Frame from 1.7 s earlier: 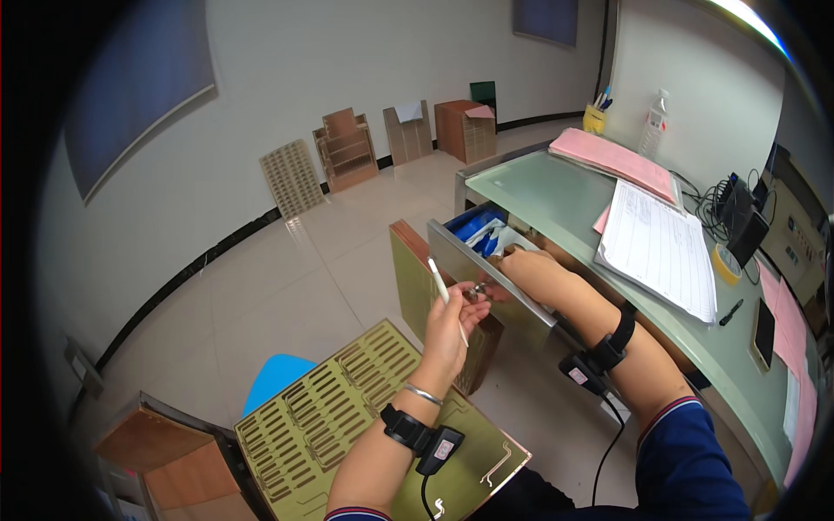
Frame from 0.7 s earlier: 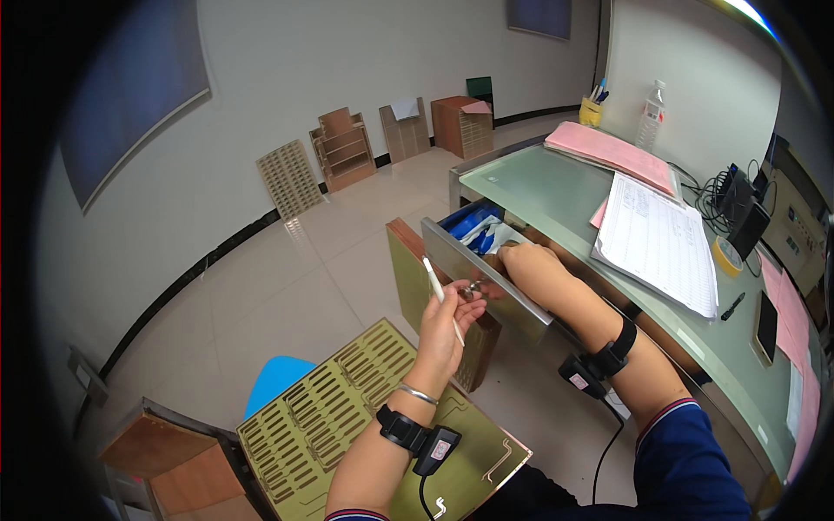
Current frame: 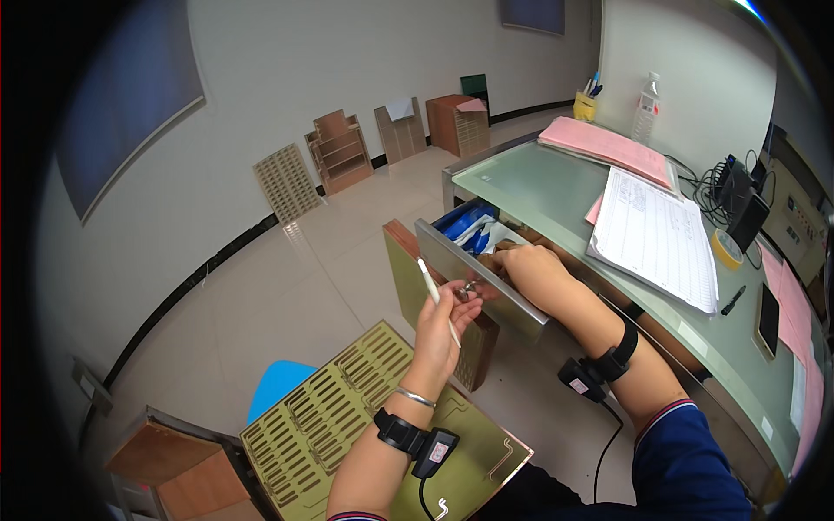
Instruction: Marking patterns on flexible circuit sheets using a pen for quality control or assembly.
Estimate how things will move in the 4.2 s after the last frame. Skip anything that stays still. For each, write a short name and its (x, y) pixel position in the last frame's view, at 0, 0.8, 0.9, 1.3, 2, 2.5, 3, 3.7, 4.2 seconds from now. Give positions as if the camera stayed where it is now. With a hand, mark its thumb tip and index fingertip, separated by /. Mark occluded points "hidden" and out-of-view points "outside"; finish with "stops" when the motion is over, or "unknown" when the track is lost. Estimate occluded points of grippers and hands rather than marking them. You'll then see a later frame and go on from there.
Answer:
white pen-shaped craft knife: (437, 300) (485, 279) (479, 310) (428, 461) (424, 506) (428, 505) (431, 507) (447, 508) (456, 514)
metal desk drawer: (480, 279) (500, 257) (510, 257) stops
small metal blade: hidden hidden hidden (467, 444) (424, 506) (426, 504) (430, 507) hidden hidden
left hand: (444, 286)/(462, 284) (499, 289)/(508, 274) (491, 322)/(502, 309) (428, 467)/(439, 460) (421, 513)/(424, 506) (424, 513)/(426, 503) (429, 513)/(432, 506) (445, 514)/(461, 515) (455, 519)/(476, 519)
right hand: (508, 275)/(507, 270) (553, 303)/(557, 294) (557, 331)/(560, 323) (472, 433)/(466, 426) (433, 502)/(429, 496) (435, 500)/(432, 494) (436, 504)/(433, 499) (448, 513)/(438, 507) (447, 515)/(447, 515)

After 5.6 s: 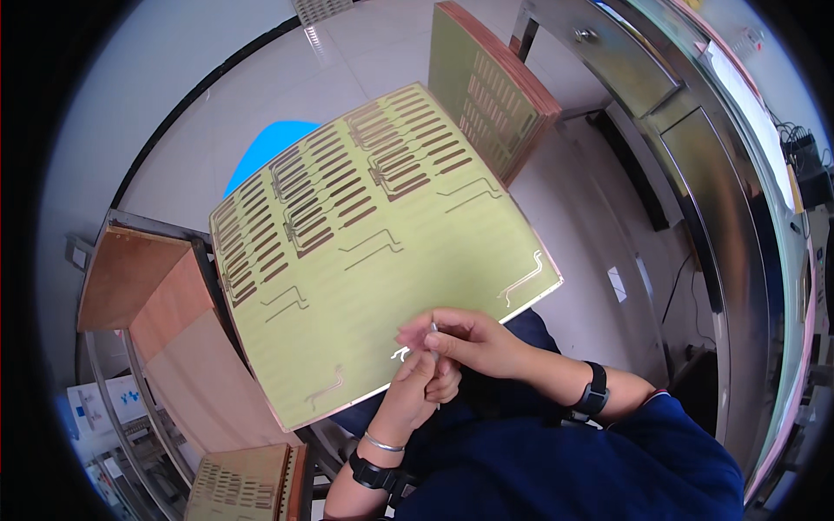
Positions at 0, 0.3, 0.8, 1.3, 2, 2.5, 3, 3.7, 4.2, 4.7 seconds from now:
white pen-shaped craft knife: (433, 352) (442, 367) (431, 356) (574, 256) (500, 298) (492, 310) (573, 209) (592, 198) (594, 192) (576, 74)
green circuit sheet with copper traces: (371, 253) (371, 253) (371, 253) (373, 242) (370, 230) (366, 231) (363, 224) (376, 214) (356, 214) (387, 242)
small metal blade: hidden (439, 315) (427, 313) (460, 278) (496, 240) (476, 254) hidden hidden hidden hidden
left hand: (425, 348)/(444, 372) (426, 350)/(441, 385) (421, 344)/(448, 360) (260, 350)/(260, 337) (262, 373)/(260, 362) (265, 381)/(265, 366) (263, 385)/(263, 370) (257, 382)/(261, 370) (199, 344)/(199, 327) (191, 402)/(179, 379)
right hand: (428, 338)/(403, 326) (439, 341)/(411, 340) (446, 338)/(427, 308) (548, 217)/(543, 210) (492, 271)/(477, 252) (470, 280)/(457, 273) (531, 184)/(515, 185) (557, 160)/(542, 162) (564, 146)/(542, 135) (589, 102)/(582, 74)

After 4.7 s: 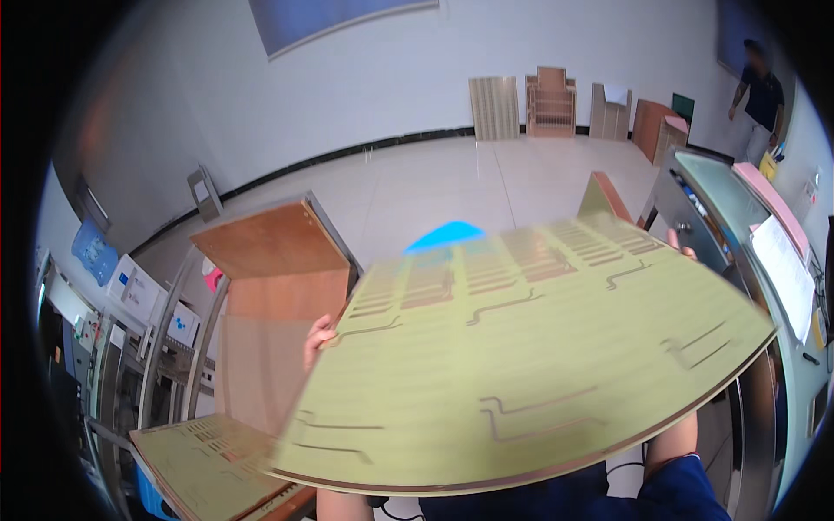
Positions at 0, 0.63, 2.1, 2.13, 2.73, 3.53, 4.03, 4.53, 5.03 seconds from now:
white pen-shaped craft knife: (674, 240) (668, 369) (511, 416) (508, 417) (508, 416) (511, 412) stops
green circuit sheet with copper traces: (521, 332) (500, 356) (473, 355) stops
left hand: (331, 348)/(332, 327) (386, 404)/(394, 395) (365, 410)/(379, 422) (365, 410)/(380, 423) (365, 410)/(379, 423) (366, 412)/(382, 418) stops
right hand: (679, 262)/(677, 240) (651, 348)/(638, 336) (496, 407)/(486, 398) (496, 408)/(486, 400) (500, 405)/(488, 394) (501, 401)/(490, 392) stops

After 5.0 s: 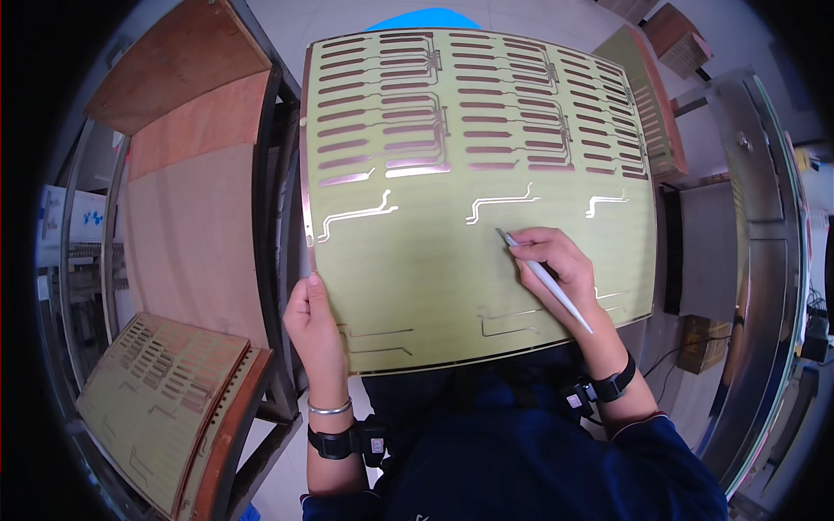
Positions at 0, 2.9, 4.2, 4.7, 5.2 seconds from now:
white pen-shaped craft knife: (550, 283) (538, 313) (524, 392) (586, 379) (650, 337)
green circuit sheet with copper traces: (485, 189) (484, 189) (490, 193) (492, 195) (466, 184)
small metal blade: (500, 232) (490, 266) (480, 334) (556, 328) (630, 295)
left hand: (312, 277)/(335, 281) (311, 277)/(335, 282) (310, 273)/(333, 276) (300, 274)/(322, 279) (286, 273)/(301, 268)
right hand: (518, 258)/(518, 250) (512, 289)/(512, 286) (497, 389)/(476, 386) (557, 367)/(547, 351) (635, 318)/(642, 311)

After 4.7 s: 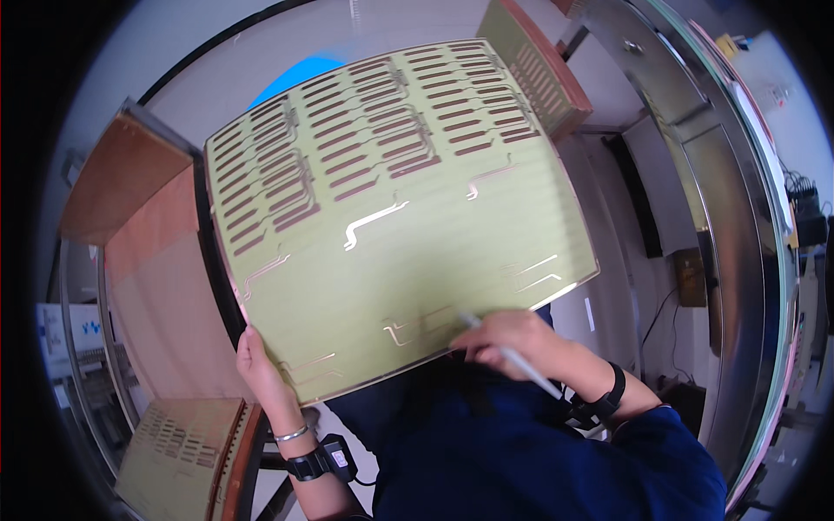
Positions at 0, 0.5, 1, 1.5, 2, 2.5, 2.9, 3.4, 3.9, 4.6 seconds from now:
white pen-shaped craft knife: (515, 358) (603, 293) (587, 289) (583, 289) (580, 290) (581, 283) (576, 279) (578, 278) (569, 276) (569, 278)
green circuit sheet with copper traces: (391, 211) (377, 208) (359, 216) (344, 212) (343, 212) (345, 213) (347, 213) (351, 213) (359, 213) (362, 211)
small metal blade: (464, 317) (563, 257) (550, 255) (548, 250) (546, 251) (549, 243) (545, 234) (545, 235) (530, 237) (531, 235)
left hand: (248, 329)/(268, 329) (239, 331)/(251, 324) (242, 339)/(254, 336) (240, 339)/(251, 339) (240, 340)/(251, 340) stops
right hand: (478, 354)/(462, 341) (579, 279)/(583, 268) (562, 276)/(570, 267) (560, 275)/(569, 264) (557, 274)/(566, 262) (557, 268)/(568, 256) (553, 259)/(563, 248) (553, 258)/(563, 248) (544, 258)/(551, 250) (544, 257)/(552, 249)

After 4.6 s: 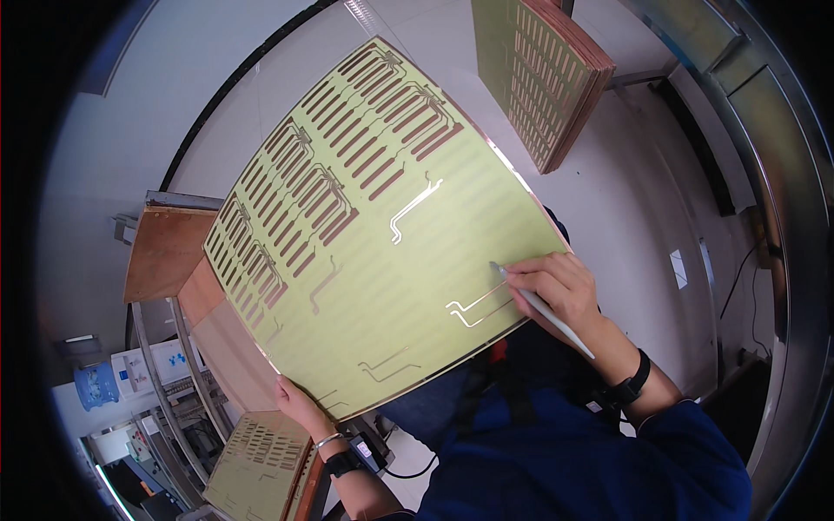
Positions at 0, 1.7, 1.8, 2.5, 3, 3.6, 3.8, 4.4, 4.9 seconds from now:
white pen-shaped craft knife: (549, 314) (451, 326) (451, 327) (452, 327) (458, 328) (518, 219) (627, 220) (606, 203) (616, 216)
green circuit sheet with copper traces: (365, 238) (370, 240) (370, 240) (370, 239) (371, 235) (362, 240) (368, 237) (340, 270) (342, 268)
small metal blade: (495, 266) (396, 294) (396, 294) (397, 293) (402, 296) hidden hidden hidden hidden
left hand: (280, 376)/(292, 372) (288, 377)/(304, 374) (288, 377)/(304, 374) (288, 377)/(304, 376) (290, 376)/(305, 374) (287, 378)/(299, 372) (285, 372)/(296, 363) (297, 391)/(310, 389) (321, 410)/(310, 388)
right hand: (519, 287)/(520, 283) (423, 308)/(414, 303) (423, 308)/(414, 303) (422, 306)/(415, 302) (423, 311)/(416, 306) (499, 198)/(487, 164) (590, 184)/(584, 173) (572, 185)/(572, 186) (571, 195)/(566, 196)

